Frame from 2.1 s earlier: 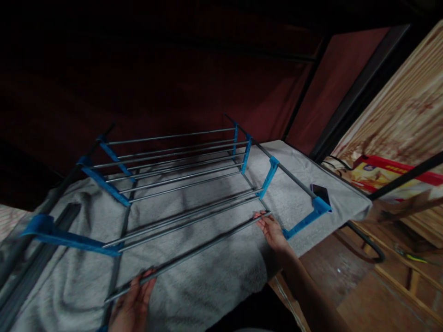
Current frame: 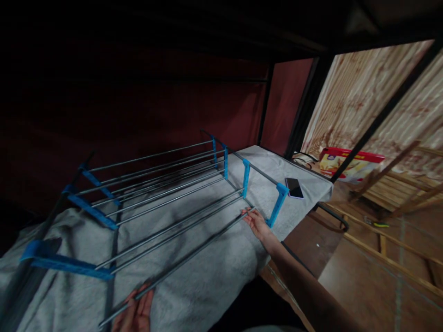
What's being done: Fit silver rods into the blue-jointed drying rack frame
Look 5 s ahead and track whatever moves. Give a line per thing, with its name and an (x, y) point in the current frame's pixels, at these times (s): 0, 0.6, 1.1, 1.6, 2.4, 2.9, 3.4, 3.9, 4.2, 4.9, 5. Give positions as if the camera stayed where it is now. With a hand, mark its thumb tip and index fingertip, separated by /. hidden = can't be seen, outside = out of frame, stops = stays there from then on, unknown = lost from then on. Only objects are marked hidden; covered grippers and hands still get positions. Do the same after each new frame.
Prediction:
silver metal rod: (200, 246) (198, 252) (203, 249) (202, 248) (206, 243) (202, 243) (188, 252) (191, 250) (190, 251) stops
left hand: (136, 294)/(137, 294) (143, 297)/(140, 297) (166, 276)/(162, 275) (175, 268)/(170, 270) (149, 284)/(139, 290) (156, 277)/(147, 284) (163, 278)/(155, 279) (145, 287)/(145, 283) (145, 288)/(145, 284) (152, 287)/(149, 287) (153, 287)/(149, 286)
right hand: (246, 211)/(250, 211) (247, 214)/(249, 213) (245, 217)/(248, 217) (237, 222)/(240, 221) (244, 218)/(248, 221) (239, 219)/(243, 221) (234, 219)/(237, 221) (244, 209)/(246, 212) (245, 209)/(246, 212) (238, 218)/(241, 218) (237, 219)/(240, 219)

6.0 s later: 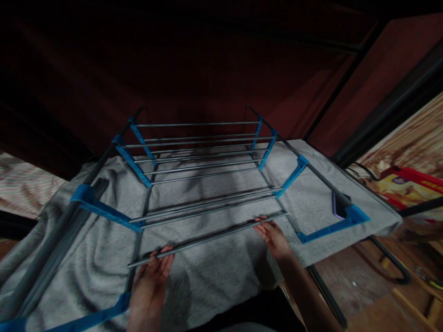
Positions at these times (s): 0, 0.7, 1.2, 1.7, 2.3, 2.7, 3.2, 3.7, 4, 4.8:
silver metal rod: (218, 236) (219, 236) (225, 236) (222, 238) (222, 240) (224, 239) (225, 238) (220, 241) (212, 240) (197, 183)
left hand: (157, 255)/(155, 255) (150, 259)/(153, 255) (157, 260)/(153, 259) (190, 250)/(184, 252) (206, 245)/(200, 247) (210, 244)/(203, 246) (215, 241)/(207, 245) (216, 243)/(209, 247) (212, 242)/(206, 247) (234, 222)/(233, 208)
right hand: (261, 221)/(263, 220) (259, 223)/(258, 223) (262, 225)/(263, 226) (257, 227)/(258, 226) (245, 232)/(250, 234) (247, 234)/(251, 232) (245, 237)/(250, 234) (243, 237)/(247, 234) (260, 233)/(262, 230) (244, 236)/(246, 231)

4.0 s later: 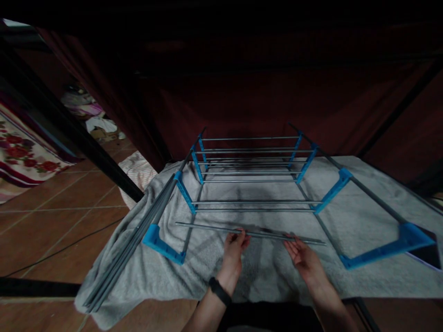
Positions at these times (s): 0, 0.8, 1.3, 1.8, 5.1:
silver metal rod: (246, 232) (241, 179) (283, 206) (250, 227) (258, 230)
left hand: (247, 231)/(241, 235) (268, 214)/(268, 205) (243, 220)/(253, 210) (228, 234)/(239, 227) (206, 228)/(200, 231)
right hand: (293, 240)/(296, 238) (276, 236)/(278, 233) (287, 229)/(287, 227) (298, 228)/(301, 227) unknown

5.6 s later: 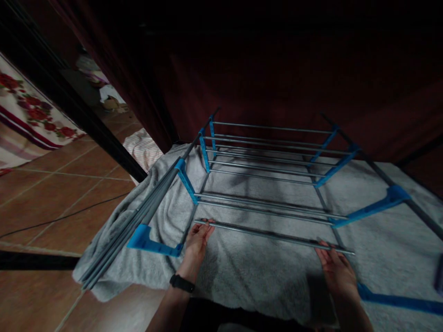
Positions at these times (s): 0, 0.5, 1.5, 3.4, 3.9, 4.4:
left hand: (210, 224)/(204, 225) (210, 223)/(203, 224) (213, 221)/(210, 224) (201, 224)/(199, 223) (207, 226)/(203, 228) (206, 227)/(202, 230)

